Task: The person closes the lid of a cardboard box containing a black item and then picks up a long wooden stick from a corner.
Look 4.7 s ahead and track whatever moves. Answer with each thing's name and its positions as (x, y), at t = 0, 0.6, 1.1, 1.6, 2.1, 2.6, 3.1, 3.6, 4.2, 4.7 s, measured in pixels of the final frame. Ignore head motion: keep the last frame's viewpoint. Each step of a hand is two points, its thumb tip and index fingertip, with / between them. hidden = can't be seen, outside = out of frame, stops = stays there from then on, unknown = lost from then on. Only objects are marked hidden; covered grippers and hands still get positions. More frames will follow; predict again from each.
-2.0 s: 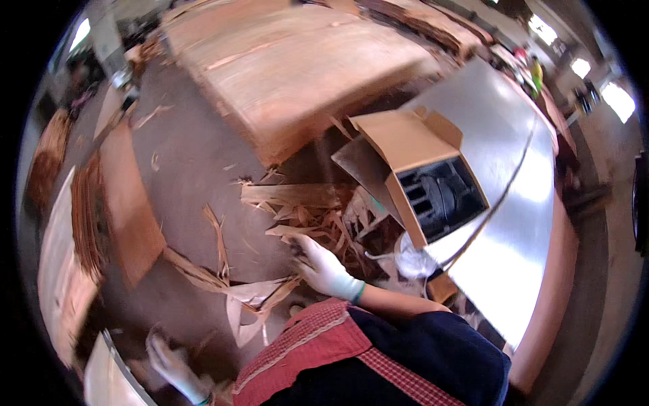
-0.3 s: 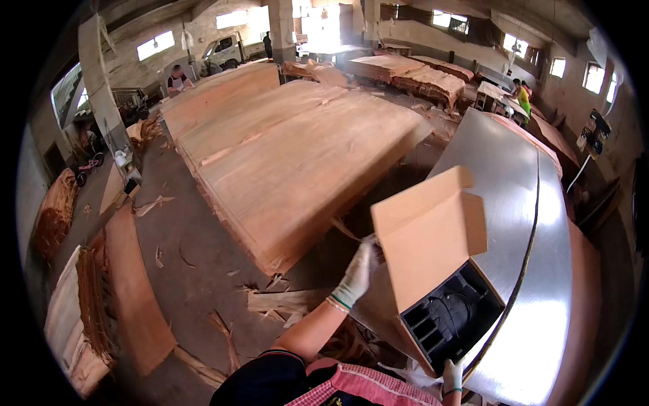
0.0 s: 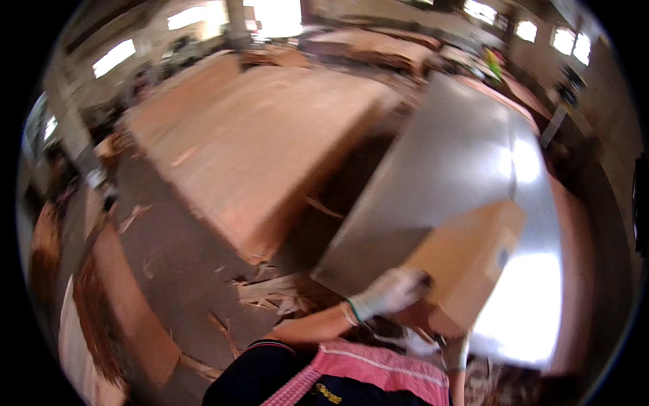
brown cardboard box with barcode label: (461, 267) (455, 265) (442, 273) (505, 294) (537, 405) hidden hidden hidden hidden (566, 331)
left hand: (420, 294)/(425, 279) (404, 266)/(401, 265) (393, 286)/(392, 289) (395, 283)/(409, 269) outside unknown
right hand: (470, 328)/(456, 320) (445, 322)/(442, 316) (457, 335)/(450, 329) (442, 347)/(441, 341) outside outside unknown

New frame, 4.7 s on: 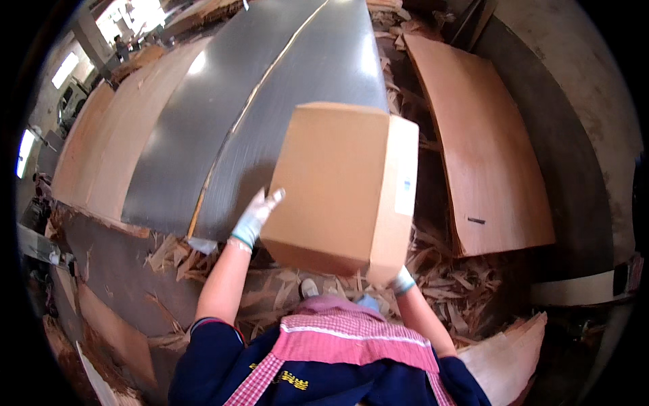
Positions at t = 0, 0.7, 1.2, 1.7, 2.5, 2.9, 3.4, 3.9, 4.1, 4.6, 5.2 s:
brown cardboard box with barcode label: (342, 191) (287, 167) (270, 171) (284, 166) (293, 199) (291, 197) (289, 189) (283, 182) (278, 164) (264, 166) (285, 181)
left hand: (284, 191)/(276, 186) (270, 237)/(247, 205) (255, 232)/(248, 219) (264, 231)/(251, 216) (234, 249)/(218, 227) (227, 241)/(213, 226) (211, 238)/(205, 232) (186, 221)/(184, 214) (173, 181)/(172, 179) (171, 185)/(186, 177) (212, 200)/(220, 189)
right hand: (381, 248)/(376, 241) (286, 179)/(282, 174) (231, 182)/(220, 175) (282, 183)/(279, 178) (269, 255)/(264, 261) (283, 259)/(283, 263) (352, 174)/(345, 157) (324, 142)/(326, 140) (314, 114)/(317, 121) (319, 108)/(322, 113) (352, 143)/(349, 136)

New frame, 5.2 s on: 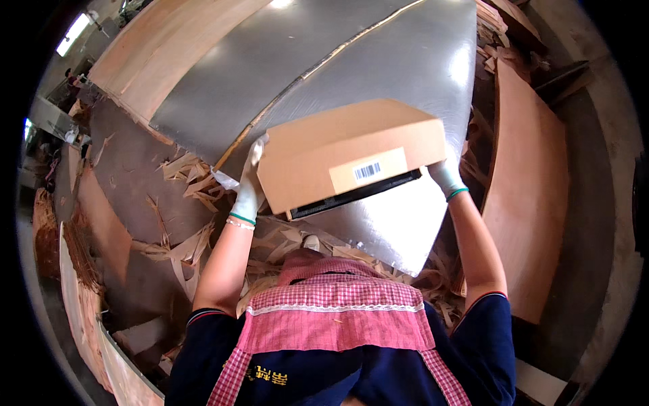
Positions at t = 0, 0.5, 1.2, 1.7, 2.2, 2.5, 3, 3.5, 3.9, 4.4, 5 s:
brown cardboard box with barcode label: (350, 157) (349, 167) (349, 144) (346, 140) (349, 139) (344, 140) (346, 145) (347, 147) (346, 151) (346, 152) (341, 146)
left hand: (266, 144)/(278, 135) (288, 224)/(272, 190) (291, 200)/(276, 173) (297, 195)/(281, 174) (299, 194)/(285, 172) (300, 193)/(272, 167) (292, 187)/(280, 177) (287, 182)/(288, 176) (287, 184)/(290, 185) (290, 194)/(289, 200) (300, 203)/(286, 167)
right hand: (429, 150)/(429, 142) (439, 183)/(430, 176) (420, 168)/(424, 156) (419, 161)/(425, 152) (419, 162)/(425, 155) (417, 164)/(421, 155) (424, 154)/(417, 158) (425, 147)/(420, 150) (419, 154)/(416, 158) (425, 157)/(413, 165) (408, 176)/(415, 143)

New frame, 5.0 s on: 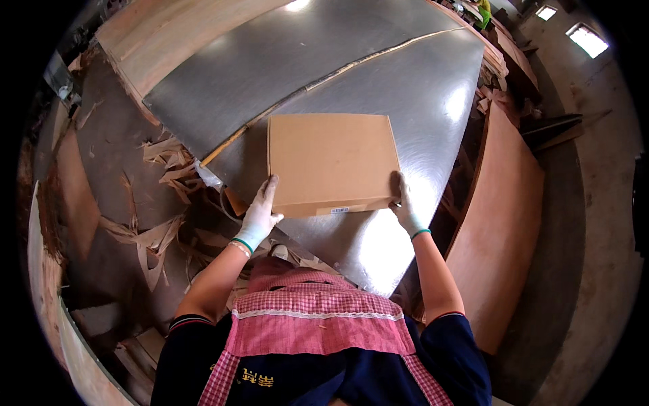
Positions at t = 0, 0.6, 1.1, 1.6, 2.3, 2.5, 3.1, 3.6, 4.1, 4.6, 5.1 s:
brown cardboard box with barcode label: (333, 165) (332, 161) (335, 163) (336, 169) (335, 161) (332, 161) (336, 155) (335, 157) (341, 154) stops
left hand: (281, 215)/(274, 176) (284, 215)/(265, 189) (283, 212)/(270, 196) (285, 216)/(281, 211) (280, 209)/(272, 195) (274, 199)/(268, 185) (265, 180)/(259, 168) (267, 197)/(263, 186) (268, 196)/(264, 187) (258, 180)/(260, 181) (262, 189)/(266, 185)
right hand: (391, 205)/(404, 174) (391, 205)/(399, 179) (400, 197)/(403, 183) (409, 196)/(409, 187) (403, 196)/(405, 186) (407, 192)/(408, 184) (415, 177)/(414, 172) (399, 201)/(401, 189) (394, 196)/(396, 186) (408, 182)/(398, 181) (400, 190)/(395, 189)

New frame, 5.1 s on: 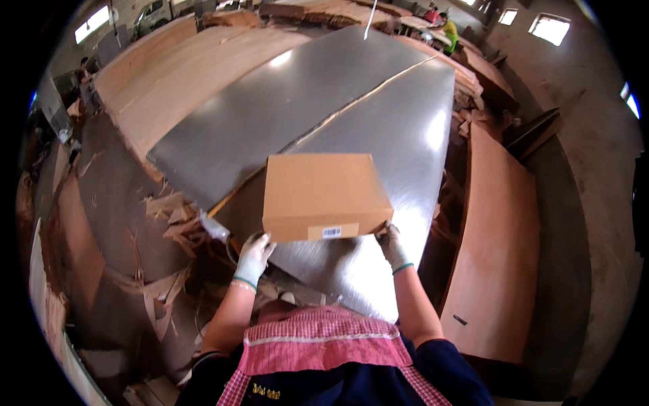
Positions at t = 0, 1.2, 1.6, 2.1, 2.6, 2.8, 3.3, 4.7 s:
brown cardboard box with barcode label: (326, 197) (320, 197) (315, 197) (315, 197) (315, 198) (313, 200) (315, 201) (318, 205)
left hand: (262, 236)/(265, 233) (266, 243)/(272, 241) (280, 236)/(280, 231) (272, 238)/(278, 233) (273, 241)/(277, 235) (271, 239)/(275, 233) (276, 242)/(279, 236) (266, 244)/(269, 237)
right hand: (386, 222)/(381, 223) (408, 222)/(403, 225) (399, 202)/(396, 204) (398, 205)/(395, 211) (397, 207)/(391, 215) (397, 208)/(392, 218) (400, 221)/(394, 223) (392, 239)/(388, 236)

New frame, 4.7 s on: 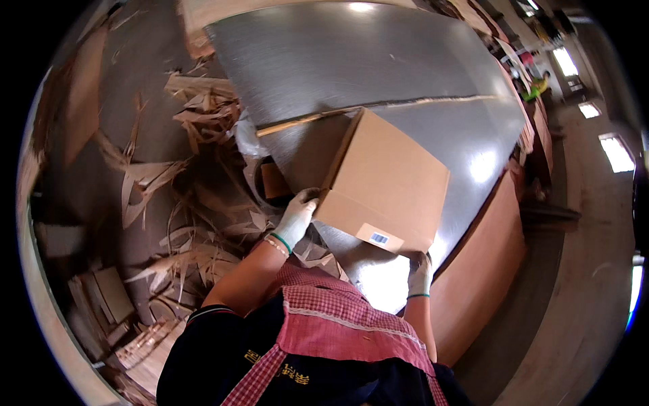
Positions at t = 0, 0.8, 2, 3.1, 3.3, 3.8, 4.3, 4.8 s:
brown cardboard box with barcode label: (383, 185) (384, 184) (385, 169) (423, 215) (427, 211) (415, 207) (407, 200) (449, 286)
left hand: (315, 198)/(320, 192) (312, 200)/(320, 172) (290, 174)/(301, 156) (368, 172)/(371, 131) (387, 148)/(378, 122) (386, 135)/(379, 121) (362, 177)/(368, 150) (462, 214)/(462, 202)
right hand: (422, 250)/(419, 245) (404, 249)/(408, 242) (403, 239)/(416, 227) (451, 263)/(462, 241) (473, 238)/(477, 225) (478, 229)/(478, 217) (478, 225)/(472, 216) (465, 335)/(467, 318)

